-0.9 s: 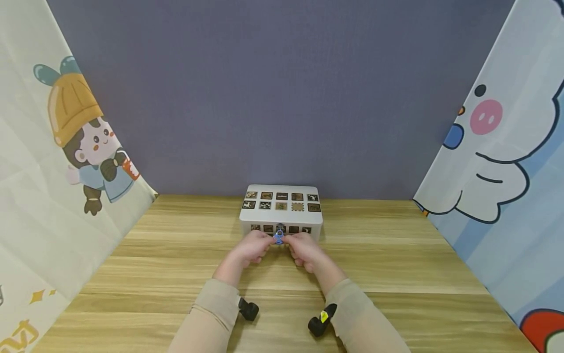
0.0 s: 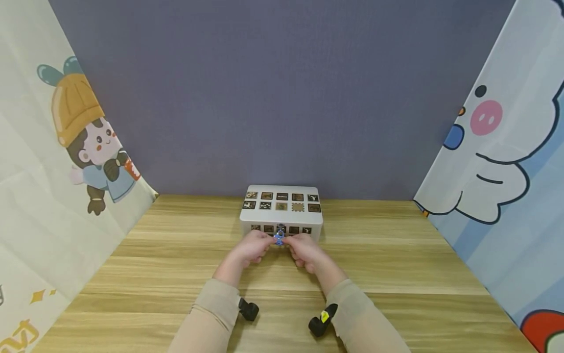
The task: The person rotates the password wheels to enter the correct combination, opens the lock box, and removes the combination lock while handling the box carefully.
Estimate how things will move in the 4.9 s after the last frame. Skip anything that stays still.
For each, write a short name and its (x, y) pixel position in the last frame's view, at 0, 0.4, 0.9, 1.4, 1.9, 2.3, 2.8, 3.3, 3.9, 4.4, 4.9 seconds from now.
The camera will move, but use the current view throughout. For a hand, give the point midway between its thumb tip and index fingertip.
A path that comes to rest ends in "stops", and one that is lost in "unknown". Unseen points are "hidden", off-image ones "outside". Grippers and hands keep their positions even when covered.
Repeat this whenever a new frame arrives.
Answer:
right hand: (283, 245) (285, 242) (290, 237) (289, 237) (284, 243) (283, 245) (283, 246) (284, 246) (283, 245) (284, 244) (289, 237)

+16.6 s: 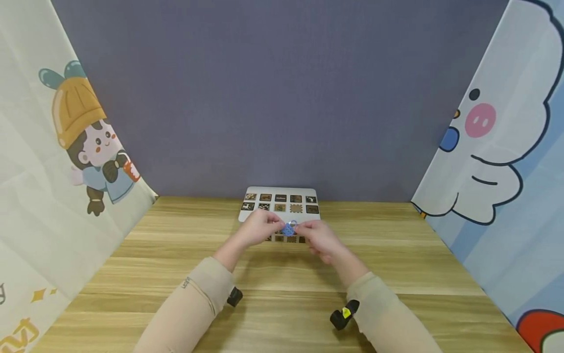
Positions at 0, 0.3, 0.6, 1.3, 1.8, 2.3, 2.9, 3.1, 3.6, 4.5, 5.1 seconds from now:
small blue combination padlock: (289, 229) (290, 231) (294, 232) (299, 244) (299, 253) (298, 265) (297, 277) (296, 281) (297, 286) stops
left hand: (286, 228) (288, 231) (293, 231) (295, 245) (295, 256) (290, 266) (288, 277) (288, 280) stops
right hand: (295, 232) (297, 234) (302, 233) (307, 245) (307, 254) (307, 265) (307, 277) (306, 279) (305, 285) (305, 287) (306, 280)

